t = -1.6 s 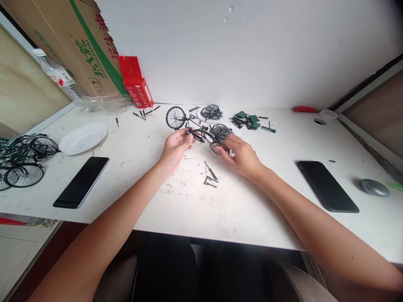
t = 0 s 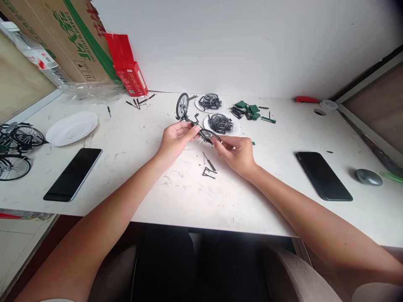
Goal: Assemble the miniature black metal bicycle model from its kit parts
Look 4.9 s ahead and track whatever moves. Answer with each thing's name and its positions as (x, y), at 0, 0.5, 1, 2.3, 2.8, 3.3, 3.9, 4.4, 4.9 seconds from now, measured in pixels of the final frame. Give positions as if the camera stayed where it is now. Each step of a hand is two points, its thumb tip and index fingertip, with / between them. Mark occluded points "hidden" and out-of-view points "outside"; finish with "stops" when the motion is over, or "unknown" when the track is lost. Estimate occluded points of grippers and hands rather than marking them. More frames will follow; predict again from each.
left hand: (201, 125)/(196, 127) (203, 128)/(198, 128) (204, 128)/(198, 130) (203, 128)/(198, 128) (206, 132)/(202, 131) (205, 130)/(202, 132) (206, 130)/(205, 132) (202, 125)/(202, 128) (202, 126)/(200, 129)
right hand: (212, 139)/(213, 147) (214, 139)/(216, 142) (214, 138)/(218, 143) (209, 146)/(213, 133) (207, 147)/(215, 136) (210, 144)/(215, 135) (208, 146)/(216, 134) (210, 144)/(210, 131) (213, 142)/(213, 137)

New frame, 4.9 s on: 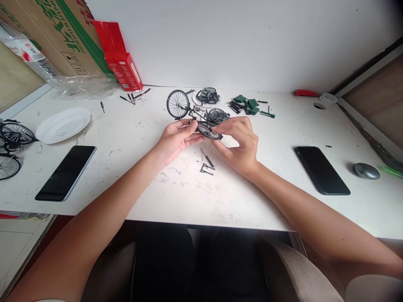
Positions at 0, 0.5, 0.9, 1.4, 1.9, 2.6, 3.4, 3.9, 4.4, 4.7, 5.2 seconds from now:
miniature black bicycle frame with front wheel: (191, 113) (191, 115) (194, 116) (195, 117) (194, 116) (185, 111) (171, 108) (173, 110) (172, 106) (187, 107) (193, 110)
miniature spoked bicycle wheel: (210, 131) (210, 129) (212, 133) (212, 135) (212, 129) (201, 126) (189, 119) (191, 122) (190, 121) (198, 127) (202, 130)
thin metal axle pin: (201, 156) (201, 156) (201, 156) (201, 156) (201, 156) (201, 156) hidden hidden (203, 146) (206, 137) (210, 133)
left hand: (199, 120)/(198, 124) (199, 121)/(196, 126) (199, 122)/(199, 127) (200, 122)/(201, 129) (197, 117)/(203, 128) (198, 121)/(193, 118) (186, 113)/(177, 111) (188, 116)/(180, 112) (187, 115)/(179, 109) (196, 125)/(192, 118) (200, 131)/(196, 121)
right hand: (211, 137)/(211, 132) (205, 142)/(207, 127) (205, 143)/(212, 132) (207, 141)/(214, 135) (210, 138)/(211, 128) (219, 133)/(210, 123) (198, 163)/(199, 147) (199, 159)/(198, 148) (202, 148)/(203, 135) (208, 139)/(215, 126) (214, 130)/(220, 124)

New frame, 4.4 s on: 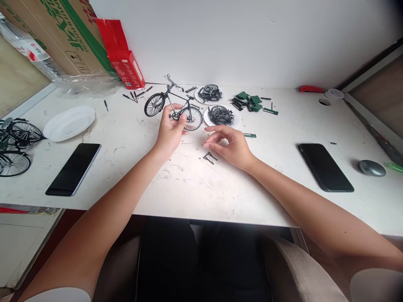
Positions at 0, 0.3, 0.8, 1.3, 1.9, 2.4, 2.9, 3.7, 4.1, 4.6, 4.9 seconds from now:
miniature black bicycle frame with front wheel: (175, 104) (190, 105) (196, 108) (199, 114) (199, 114) (199, 117) (185, 110) (189, 114) (195, 115) stops
miniature spoked bicycle wheel: (192, 118) (200, 125) (205, 127) (206, 127) (206, 129) (208, 132) (200, 126) (205, 130) (207, 134) stops
thin metal axle pin: (205, 143) (209, 135) (213, 130) (211, 131) (212, 131) hidden hidden hidden hidden hidden hidden
left hand: (189, 112)/(182, 107) (198, 122)/(194, 115) (203, 128)/(199, 119) (205, 131)/(202, 120) (205, 131)/(205, 121) (208, 137)/(204, 123) (200, 128)/(195, 118) (203, 133)/(198, 123) (206, 137)/(203, 126) stops
right hand: (204, 146)/(206, 133) (210, 136)/(217, 124) (217, 127)/(222, 121) (215, 131)/(221, 123) (216, 131)/(220, 123) (213, 131)/(222, 123) (203, 148)/(206, 147) (203, 152)/(202, 156) (214, 132)/(213, 136) stops

